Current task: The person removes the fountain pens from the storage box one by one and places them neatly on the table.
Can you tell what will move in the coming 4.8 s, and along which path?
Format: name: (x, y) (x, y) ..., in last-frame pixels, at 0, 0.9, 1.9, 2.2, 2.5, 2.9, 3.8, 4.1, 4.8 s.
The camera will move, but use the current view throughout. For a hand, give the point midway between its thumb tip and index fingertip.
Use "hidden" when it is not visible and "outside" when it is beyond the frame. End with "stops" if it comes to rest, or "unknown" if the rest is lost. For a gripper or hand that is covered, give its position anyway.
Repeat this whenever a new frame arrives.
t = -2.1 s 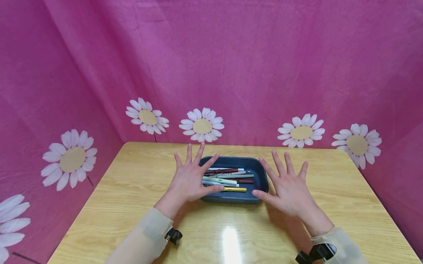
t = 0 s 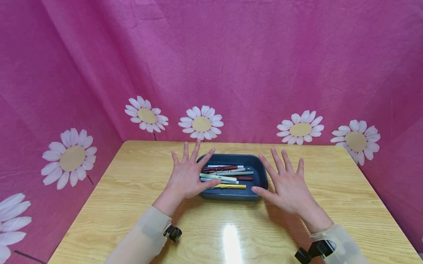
left hand: (219, 163) (213, 159) (208, 158) (207, 157) (206, 157) (205, 155) (203, 158) stops

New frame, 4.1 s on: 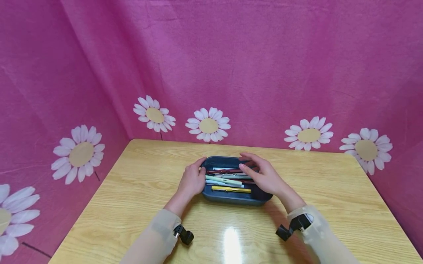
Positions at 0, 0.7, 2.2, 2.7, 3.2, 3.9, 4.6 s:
right hand: (241, 158) (236, 160) (230, 168) (230, 170) (229, 172) (232, 169) (233, 167)

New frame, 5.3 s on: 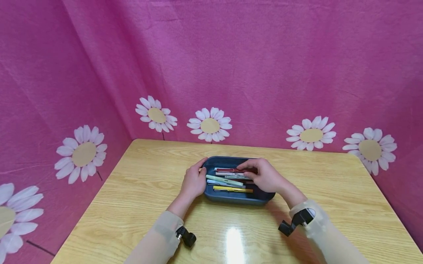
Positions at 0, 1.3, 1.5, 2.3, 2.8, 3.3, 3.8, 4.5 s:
glossy dark red fountain pen: (237, 170) (259, 175) (262, 175) (279, 175) (291, 176) (300, 178) (305, 179) (306, 182)
right hand: (242, 170) (263, 174) (265, 175) (279, 175) (290, 176) (299, 177) (304, 178) (305, 181)

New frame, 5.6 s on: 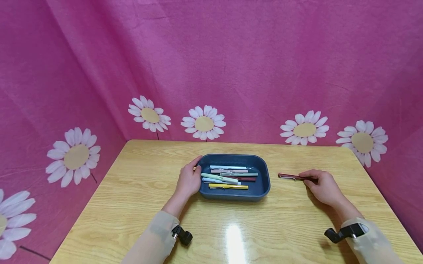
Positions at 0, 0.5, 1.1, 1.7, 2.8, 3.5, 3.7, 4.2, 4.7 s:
right hand: (300, 176) (296, 168) (281, 164) (269, 166) (248, 169) (242, 168) (239, 168) (237, 168) (234, 169)

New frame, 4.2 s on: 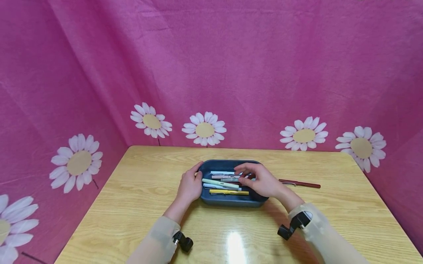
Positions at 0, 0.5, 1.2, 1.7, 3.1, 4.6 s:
pale green fountain pen: (221, 183) (221, 183) (221, 183) (221, 183) (224, 178) (248, 174)
right hand: (238, 173) (235, 174) (230, 176) (226, 179) (231, 176) (249, 174)

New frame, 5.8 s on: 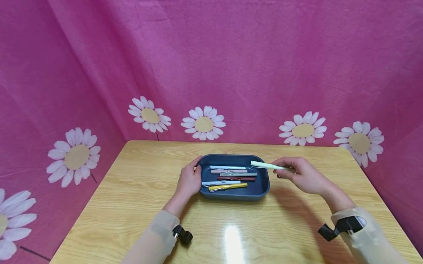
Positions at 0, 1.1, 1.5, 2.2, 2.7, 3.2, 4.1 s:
pale green fountain pen: (273, 166) (294, 171) (298, 174) (298, 180) (298, 183) stops
right hand: (273, 169) (294, 172) (298, 173) (299, 179) stops

